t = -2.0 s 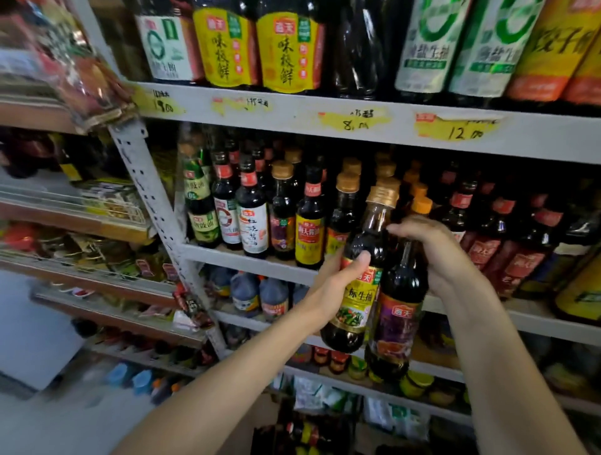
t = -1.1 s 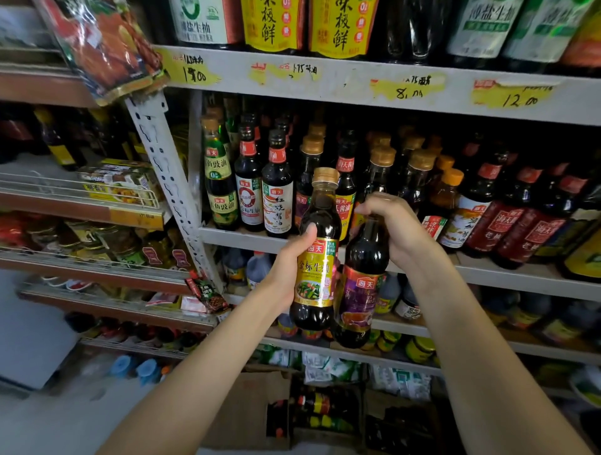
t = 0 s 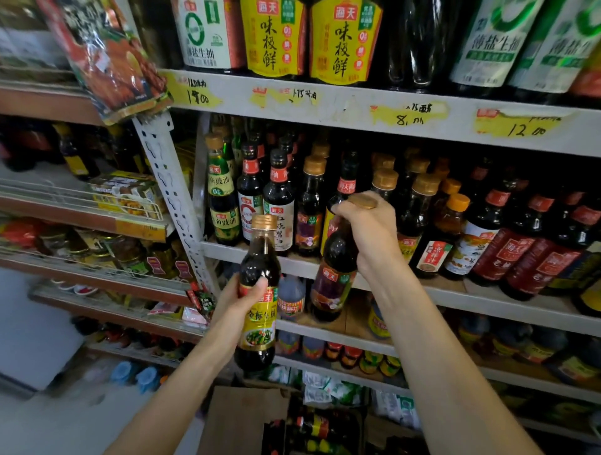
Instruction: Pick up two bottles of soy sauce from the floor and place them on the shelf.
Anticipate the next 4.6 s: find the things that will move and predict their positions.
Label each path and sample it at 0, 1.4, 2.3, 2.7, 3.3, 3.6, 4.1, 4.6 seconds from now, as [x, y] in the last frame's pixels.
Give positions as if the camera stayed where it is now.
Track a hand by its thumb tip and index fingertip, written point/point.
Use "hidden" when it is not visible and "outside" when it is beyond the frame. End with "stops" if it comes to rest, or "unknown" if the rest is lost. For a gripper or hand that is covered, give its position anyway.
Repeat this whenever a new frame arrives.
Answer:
soy sauce bottle with yellow-green label: [258, 302] [291, 265] [279, 261] [260, 256] [250, 258] [252, 270] [320, 301] [443, 338]
soy sauce bottle with purple label: [338, 265] [300, 204] [307, 209] [303, 212] [311, 212] stops
left hand: [267, 282]/[266, 266] [305, 272]/[310, 252] [290, 272]/[299, 246] [263, 259]/[280, 247] [253, 228]/[276, 242] [256, 237]/[276, 248] [331, 273]/[345, 291] [460, 298]/[465, 316]
right hand: [332, 209]/[341, 207] [290, 170]/[301, 159] [299, 175]/[306, 163] [301, 173]/[304, 162] [264, 191]/[265, 189] [270, 202]/[270, 201] [340, 234]/[336, 231] [448, 261]/[436, 258]

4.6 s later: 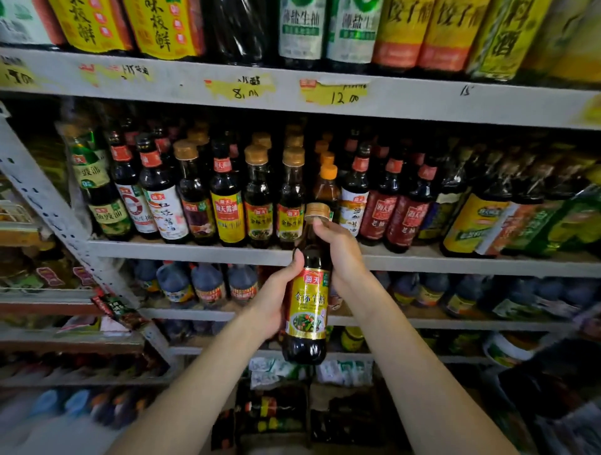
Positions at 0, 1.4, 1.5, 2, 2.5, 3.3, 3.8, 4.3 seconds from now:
soy sauce bottle with yellow-green label: [309, 291] [292, 226] [292, 230] [298, 241] [271, 224] [267, 209] [263, 209] [261, 208]
left hand: [311, 252]/[329, 269] [260, 229]/[272, 224] [260, 236]/[269, 229] [288, 257]/[288, 250] [271, 248]/[260, 231] [265, 237]/[244, 240] [258, 236]/[245, 234] [255, 243]/[241, 240]
right hand: [311, 222]/[303, 222] [289, 185]/[287, 173] [292, 182]/[288, 174] [299, 185]/[295, 182] [260, 182]/[259, 173] [251, 176]/[263, 168] [245, 176]/[258, 141] [241, 177]/[253, 140]

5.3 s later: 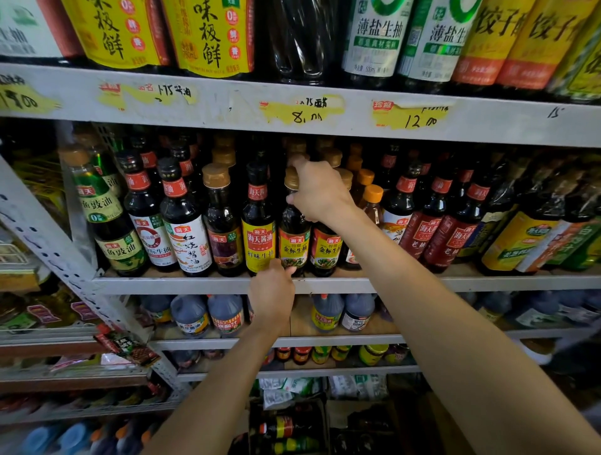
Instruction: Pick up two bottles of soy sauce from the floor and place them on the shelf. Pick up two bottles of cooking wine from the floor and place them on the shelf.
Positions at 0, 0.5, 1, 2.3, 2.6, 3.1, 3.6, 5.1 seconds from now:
left hand: [290, 267]/[280, 275] [282, 270]/[278, 280] [375, 306]/[380, 314] outside outside outside outside outside
right hand: [293, 195]/[291, 166] [296, 200]/[302, 164] [391, 305]/[386, 299] outside outside outside outside outside

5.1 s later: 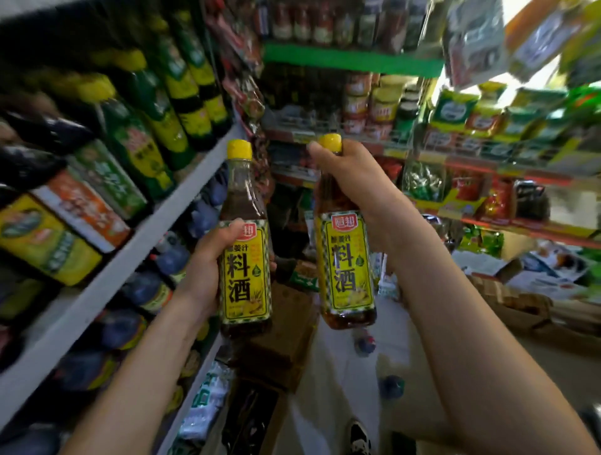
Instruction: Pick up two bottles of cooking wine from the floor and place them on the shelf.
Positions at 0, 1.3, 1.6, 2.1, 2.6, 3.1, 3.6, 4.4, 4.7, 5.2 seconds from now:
cooking wine bottle with yellow cap: [244, 253] outside outside outside hidden hidden hidden hidden hidden hidden
cooking wine bottle with yellow cap: [343, 246] [99, 3] [78, 34] [49, 27] hidden hidden hidden hidden hidden hidden
left hand: [244, 228]/[267, 244] outside outside outside unknown
right hand: [306, 142]/[322, 163] outside outside outside unknown

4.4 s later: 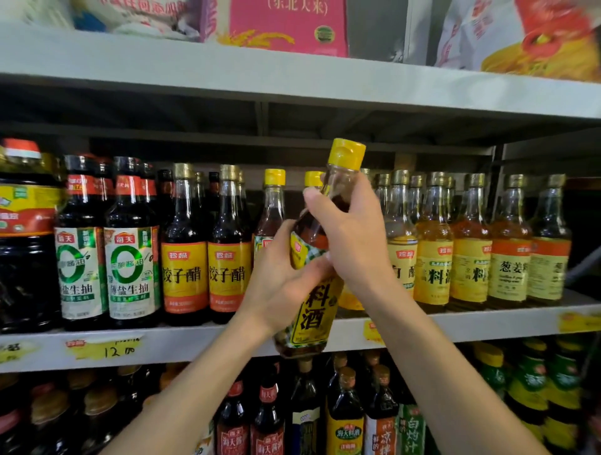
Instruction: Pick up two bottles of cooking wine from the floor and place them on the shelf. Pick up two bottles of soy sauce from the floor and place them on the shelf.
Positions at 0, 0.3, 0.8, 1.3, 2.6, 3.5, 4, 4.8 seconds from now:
cooking wine bottle with yellow cap: [316, 267] [328, 254] [320, 252] [313, 248] [328, 261] stops
left hand: [336, 250]/[325, 234] [332, 248]/[304, 213] [321, 299]/[294, 315] [295, 314]/[288, 316] [414, 337]/[402, 352] outside outside outside
right hand: [306, 187]/[317, 184] [309, 184]/[319, 182] [305, 191]/[315, 185] [296, 191]/[327, 153] [459, 327]/[445, 311] unknown

